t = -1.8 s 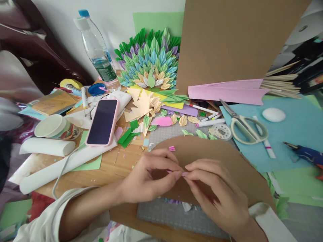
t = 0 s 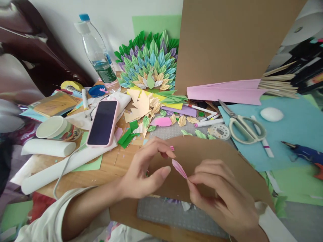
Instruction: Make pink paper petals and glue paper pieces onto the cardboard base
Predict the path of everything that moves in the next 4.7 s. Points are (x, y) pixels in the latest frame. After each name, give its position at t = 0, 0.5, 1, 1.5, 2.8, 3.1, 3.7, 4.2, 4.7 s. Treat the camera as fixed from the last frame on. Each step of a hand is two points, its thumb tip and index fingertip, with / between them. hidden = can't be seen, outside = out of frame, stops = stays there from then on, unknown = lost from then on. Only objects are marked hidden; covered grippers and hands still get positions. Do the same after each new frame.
pleated light pink paper petal: (180, 169) (173, 160) (146, 162) (147, 163) (186, 210) (171, 170) (166, 143) (168, 155) (175, 161)
clear tape roll: (220, 132) (220, 132) (220, 132) (220, 132) hidden (216, 131) (172, 175) (176, 183) (179, 184)
left hand: (173, 171)/(178, 161) (146, 148)/(154, 148) (136, 185)/(144, 184) (119, 175)/(126, 163) (188, 207)/(195, 222) (166, 174)/(165, 178) (163, 146)/(162, 149) (164, 157)/(166, 158) (168, 163)/(171, 164)
right hand: (192, 179)/(189, 184) (184, 169)/(182, 175) (156, 167)/(153, 171) (156, 169)/(153, 174) (236, 148)/(232, 147) (212, 132)/(217, 133) (180, 190)/(179, 186) (183, 199)/(181, 193) (180, 195)/(177, 195)

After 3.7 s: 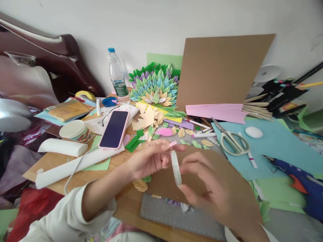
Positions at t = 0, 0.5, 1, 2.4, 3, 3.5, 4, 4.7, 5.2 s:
pleated light pink paper petal: (172, 144) (173, 154) (178, 159) (178, 157) (178, 157) (178, 158) (179, 160) (176, 153) (175, 151)
clear tape roll: (176, 168) (178, 177) (181, 177) (182, 174) (181, 175) (181, 176) (183, 179) (178, 171) (177, 170)
left hand: (170, 145)/(168, 149) (170, 155)/(171, 157) (172, 160)/(175, 161) (173, 158)/(175, 160) (173, 159)/(176, 160) (173, 159)/(175, 161) (175, 162)/(177, 163) (171, 154)/(172, 157) (172, 152)/(174, 156)
right hand: (181, 179)/(181, 175) (183, 191)/(182, 184) (181, 186)/(179, 185) (186, 180)/(188, 183) (186, 180)/(189, 183) (183, 185)/(187, 183) (185, 179)/(189, 187) (191, 176)/(186, 178) (193, 174)/(189, 185)

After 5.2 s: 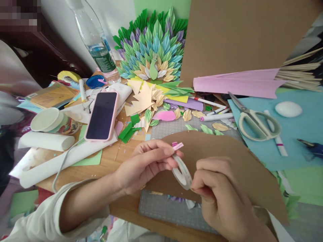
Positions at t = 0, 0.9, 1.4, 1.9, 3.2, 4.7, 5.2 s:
pleated light pink paper petal: (178, 147) (176, 146) (169, 137) (173, 142) (185, 182) (174, 181) (178, 181)
clear tape roll: (181, 172) (182, 171) (178, 163) (180, 168) (188, 206) (181, 197) (190, 196)
left hand: (173, 148)/(176, 153) (173, 147)/(175, 154) (167, 141)/(168, 144) (168, 145)/(172, 147) (180, 182)/(192, 184) (176, 188)/(184, 189) (184, 188)/(191, 189)
right hand: (204, 176)/(198, 193) (204, 175)/(198, 191) (208, 182)/(205, 199) (202, 176)/(195, 186) (196, 188)/(192, 193) (191, 183)/(187, 183) (197, 180)/(199, 193)

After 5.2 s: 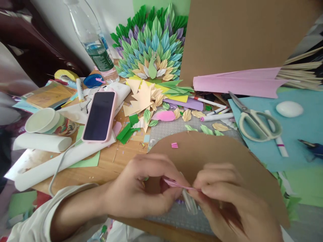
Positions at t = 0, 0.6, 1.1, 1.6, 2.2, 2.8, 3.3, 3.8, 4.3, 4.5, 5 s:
pleated light pink paper petal: (178, 185) (179, 184) (183, 186) (180, 180) (177, 182) (172, 184) (173, 177) (172, 175) (175, 171) (171, 176) (171, 174)
clear tape roll: (190, 201) (182, 183) (184, 186) (174, 181) (183, 174) (176, 183) (179, 180) (175, 186) (181, 175) stops
left hand: (184, 192)/(191, 194) (181, 188)/(190, 189) (182, 191)/(190, 190) (182, 183)/(181, 190) (186, 200)/(185, 193) (184, 191)/(183, 187) (185, 185)/(185, 181) (185, 187)/(179, 190) (184, 184)/(182, 180) (182, 185)/(183, 178) (182, 178)/(183, 180)
right hand: (197, 183)/(199, 198) (200, 180)/(192, 178) (192, 184)/(190, 190) (196, 186)/(190, 182) (200, 187)/(189, 187) (192, 185)/(187, 191) (193, 182)/(195, 195) (197, 185)/(187, 183) (195, 182)/(184, 178) (192, 181)/(184, 184) (189, 178)/(186, 182)

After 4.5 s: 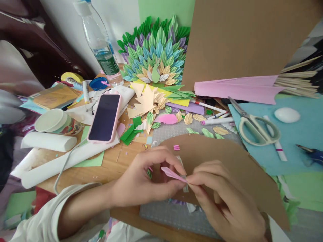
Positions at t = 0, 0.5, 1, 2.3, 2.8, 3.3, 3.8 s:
pleated light pink paper petal: (174, 175) (175, 174) (186, 169) (183, 171) (183, 171) (182, 179) (185, 177)
clear tape roll: (183, 174) (184, 175) (198, 181) (205, 175) (205, 179) stops
left hand: (185, 184)/(185, 177) (185, 178)/(186, 179) (185, 172)/(188, 171) (183, 169)/(184, 174) (183, 169)/(188, 175) (187, 175)/(194, 178) (187, 174)/(200, 178)
right hand: (194, 181)/(187, 182) (192, 177)/(188, 181) (189, 184)/(188, 159) (190, 174)/(188, 162) (190, 175)/(189, 166) (188, 176)/(187, 169) (188, 175)/(186, 169)

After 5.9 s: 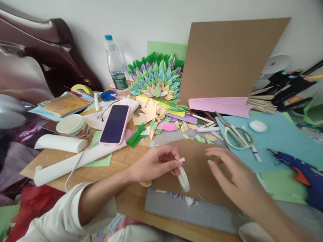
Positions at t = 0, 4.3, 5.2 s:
pleated light pink paper petal: (181, 161) (173, 153) (186, 166)
clear tape roll: (183, 179) (211, 133) (211, 133)
scissors with pale handles: (235, 134) hidden (211, 149)
left hand: (188, 163)/(181, 166) (175, 149)/(174, 153) (185, 170)/(186, 167)

